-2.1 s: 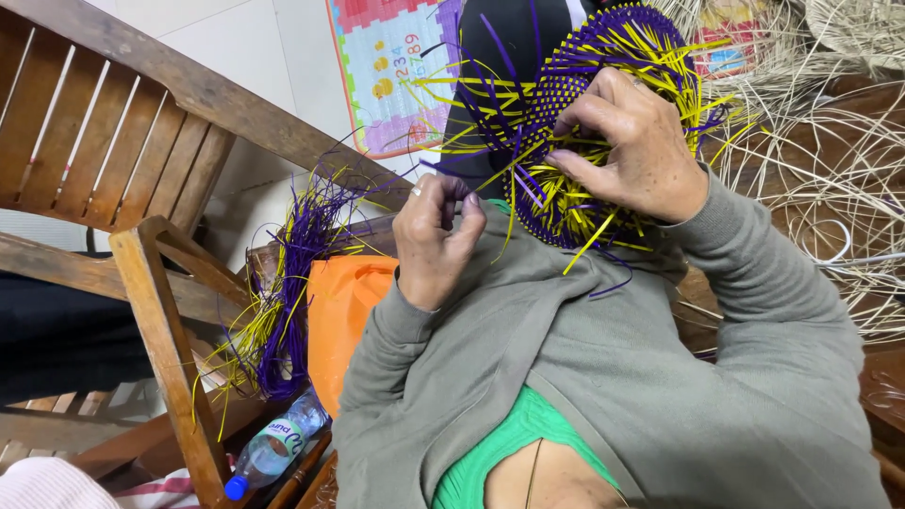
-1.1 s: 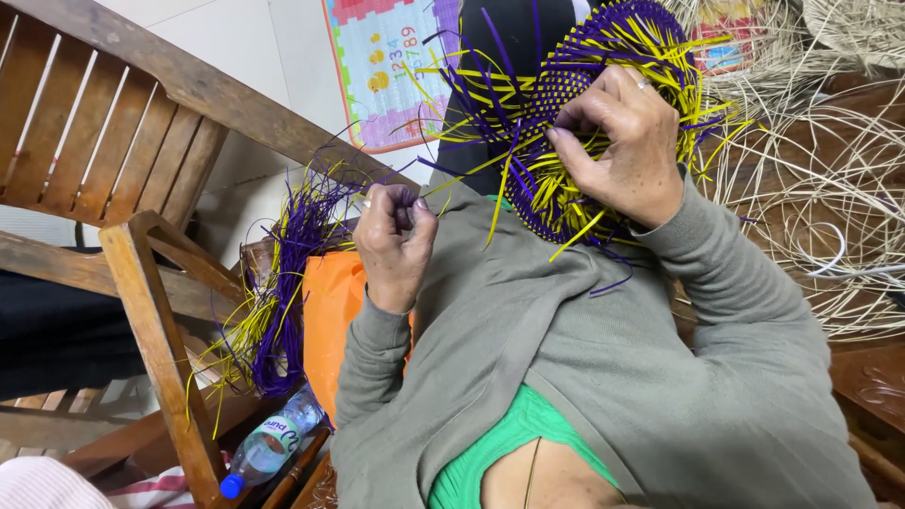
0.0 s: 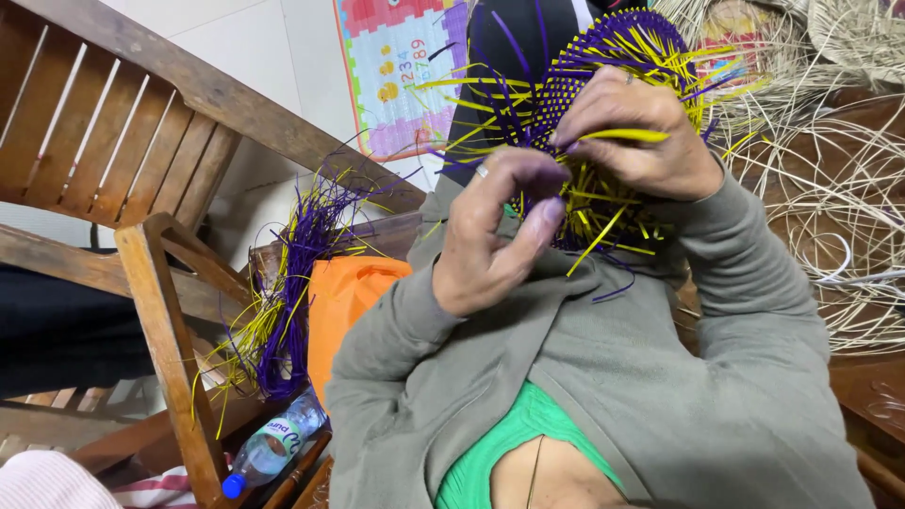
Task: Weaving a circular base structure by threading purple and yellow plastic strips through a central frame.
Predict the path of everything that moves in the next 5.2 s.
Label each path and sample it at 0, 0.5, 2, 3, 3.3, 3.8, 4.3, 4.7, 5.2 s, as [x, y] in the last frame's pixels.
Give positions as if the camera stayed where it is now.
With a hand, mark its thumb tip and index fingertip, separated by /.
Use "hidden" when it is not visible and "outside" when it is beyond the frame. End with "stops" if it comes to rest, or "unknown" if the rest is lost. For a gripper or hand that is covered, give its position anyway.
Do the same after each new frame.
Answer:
left hand: [554, 202]/[555, 181] [562, 180]/[555, 134] [492, 181]/[490, 179] [505, 172]/[505, 166] [543, 161]/[532, 151] [541, 163]/[541, 158] [539, 170]/[538, 160] [547, 167]/[544, 154] [544, 169]/[542, 151]
right hand: [567, 145]/[557, 144] [608, 149]/[598, 149] [566, 158]/[569, 162] [572, 155]/[572, 158] [571, 144]/[569, 143] [559, 149]/[562, 153] [557, 149]/[564, 159] [567, 148]/[571, 156] [563, 145]/[565, 152]

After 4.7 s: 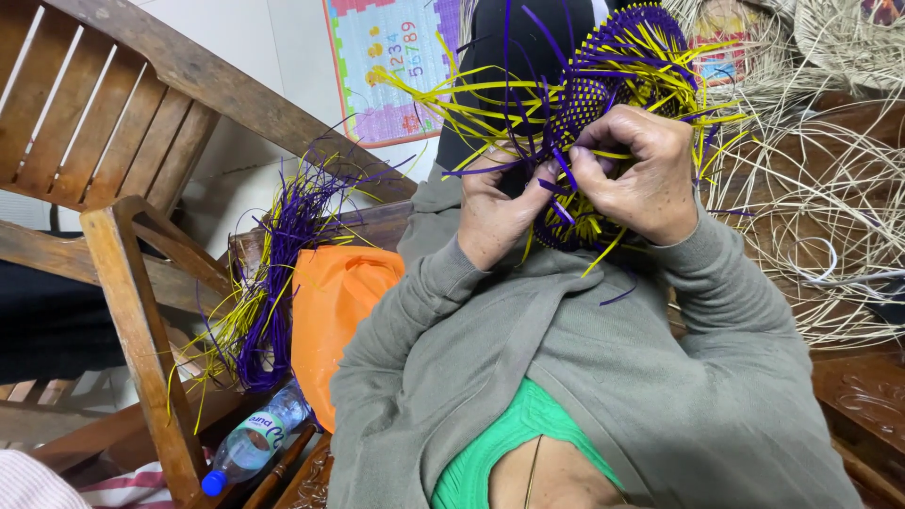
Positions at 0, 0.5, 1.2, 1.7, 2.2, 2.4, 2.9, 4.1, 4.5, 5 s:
purple and yellow woven basket: [619, 123] [617, 122] [614, 124] [614, 124] [616, 123] [618, 123] [620, 124] [528, 86] [449, 85] [581, 69]
left hand: [556, 160]/[554, 146] [553, 161]/[552, 143] [553, 158]/[554, 149] [547, 156]/[546, 151] [552, 155]/[550, 153] [551, 154]/[553, 141] [542, 160]/[542, 170] [470, 183]/[467, 169] [389, 204]/[383, 197] [492, 151]/[491, 147]
right hand: [578, 140]/[582, 149] [574, 138]/[577, 145] [569, 142]/[570, 146] [566, 141]/[564, 142] [567, 143]/[570, 146] [567, 140]/[573, 142] [572, 142]/[573, 144] [478, 167]/[480, 166] [403, 197]/[410, 190] [521, 159]/[514, 159]

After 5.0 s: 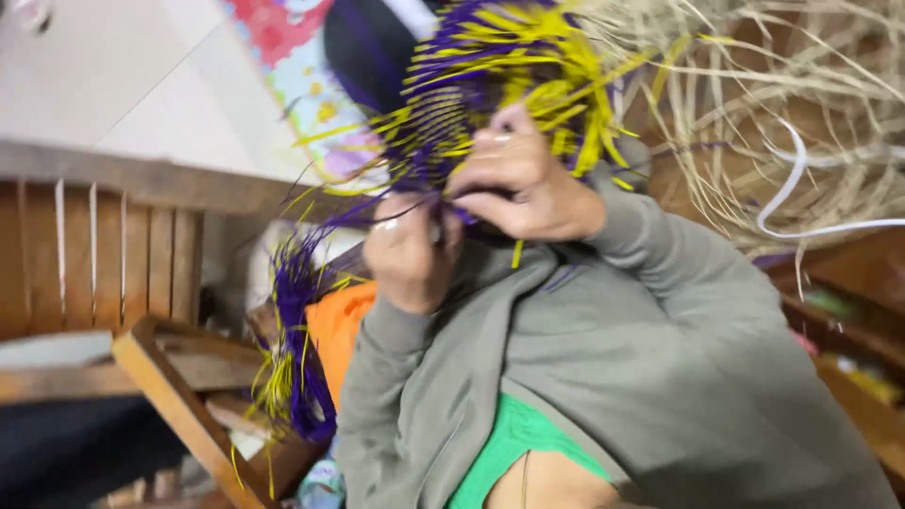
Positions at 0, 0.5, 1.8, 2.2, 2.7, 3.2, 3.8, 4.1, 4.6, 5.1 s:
purple and yellow woven basket: [498, 113] [560, 142] [551, 146] stops
left hand: [432, 194]/[431, 191] [478, 194]/[462, 194] [493, 181]/[497, 165] [492, 181]/[497, 165] [493, 181]/[500, 169] [493, 181]/[500, 176] [494, 181]/[499, 167] stops
right hand: [454, 201]/[450, 200] [534, 169]/[535, 167] [514, 161]/[519, 164] [513, 159]/[519, 162] [508, 161]/[520, 164] [514, 162]/[525, 164] [507, 164]/[518, 165] [503, 165]/[512, 164] [508, 163]/[514, 163] [504, 166]/[507, 167]

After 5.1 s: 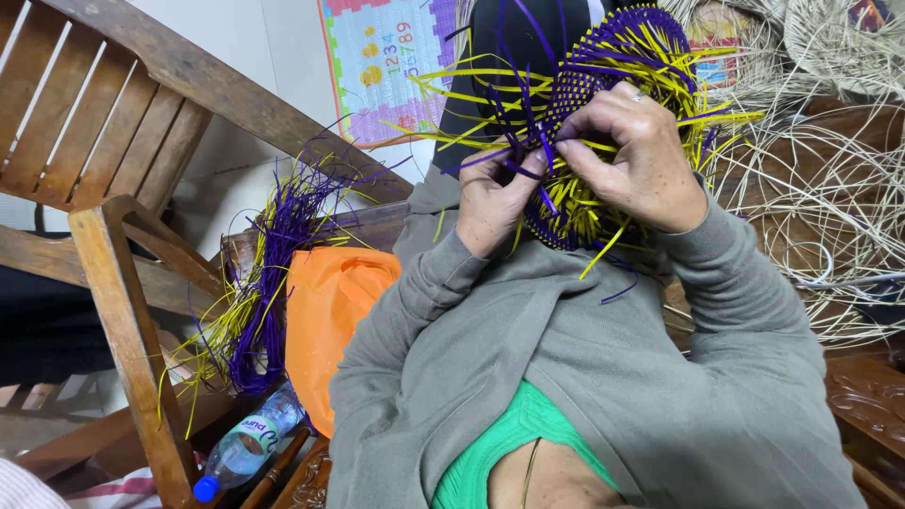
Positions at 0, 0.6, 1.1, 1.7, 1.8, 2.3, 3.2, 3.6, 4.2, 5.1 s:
right hand: [564, 141]/[567, 142] [571, 132]/[579, 133] [564, 134]/[574, 131] [555, 134]/[565, 132] [560, 133]/[567, 130] [551, 281]/[532, 249] [547, 224]/[562, 157] [566, 220]/[568, 149] [546, 218]/[557, 153] [583, 148]/[603, 116]

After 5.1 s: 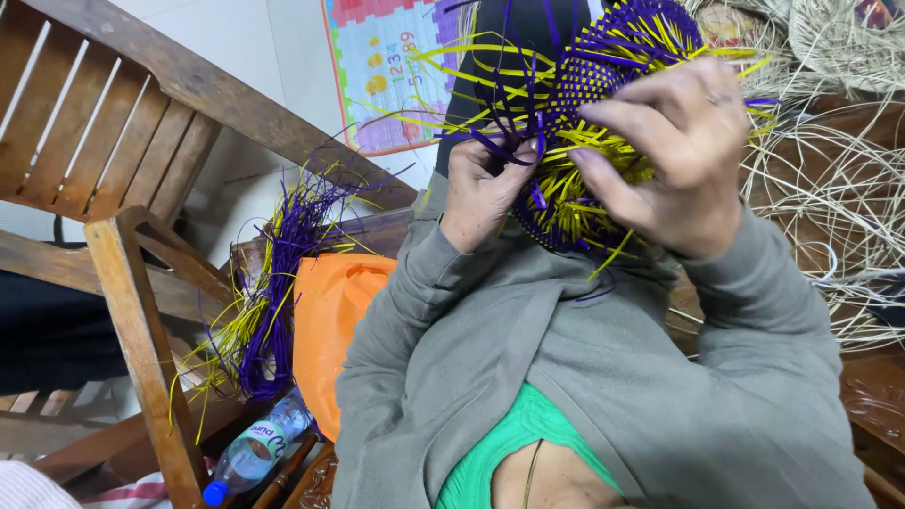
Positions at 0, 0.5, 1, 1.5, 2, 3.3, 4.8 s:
purple and yellow woven basket: [614, 122] [616, 125] [627, 127] [632, 127] [622, 128] [633, 127] [623, 131]
left hand: [537, 142]/[542, 140] [484, 156]/[461, 181] [543, 137]/[543, 127] [547, 135]/[549, 127] [544, 134]/[540, 131] [546, 129]/[537, 127] [538, 136]/[535, 134]
right hand: [573, 149]/[591, 117] [569, 114]/[582, 119] [560, 116]/[580, 118] [560, 114]/[582, 120] [562, 117]/[583, 116] [581, 134]/[583, 131] [568, 121]/[579, 127]

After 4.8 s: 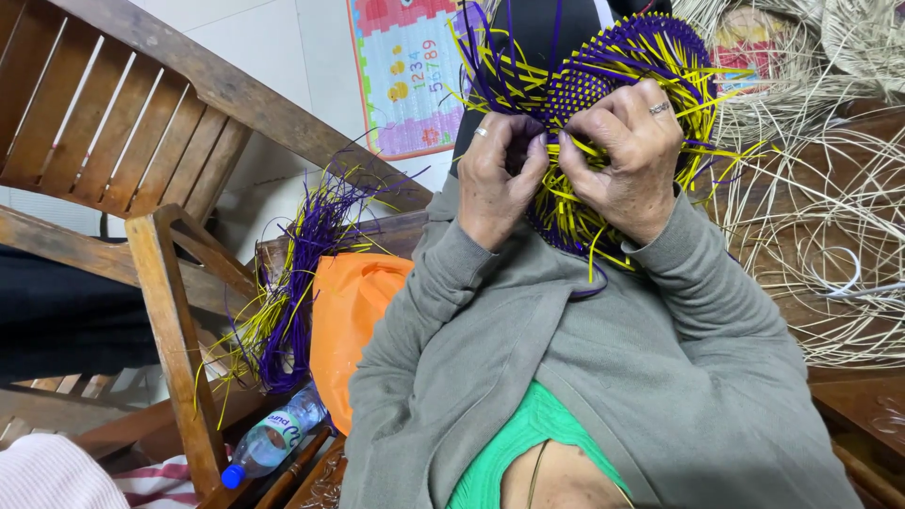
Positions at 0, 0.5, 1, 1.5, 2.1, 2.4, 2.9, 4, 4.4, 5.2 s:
purple and yellow woven basket: [619, 133] [621, 133] [624, 129] [613, 131] [603, 134] stops
left hand: [537, 139]/[534, 137] [542, 140]/[541, 129] [536, 138]/[528, 136] [540, 146]/[547, 141] [534, 151]/[538, 143] [534, 153]/[538, 142] [531, 148]/[538, 141] [535, 164]/[530, 150] [545, 174]/[534, 155] [545, 168]/[536, 155]
right hand: [565, 124]/[576, 129] [565, 126]/[574, 126] [566, 124]/[577, 128] [558, 148]/[568, 142] [556, 137]/[567, 137] [552, 140]/[560, 141] [548, 142]/[555, 143] [540, 197]/[537, 162] [550, 222]/[557, 166] [560, 169]/[558, 162]

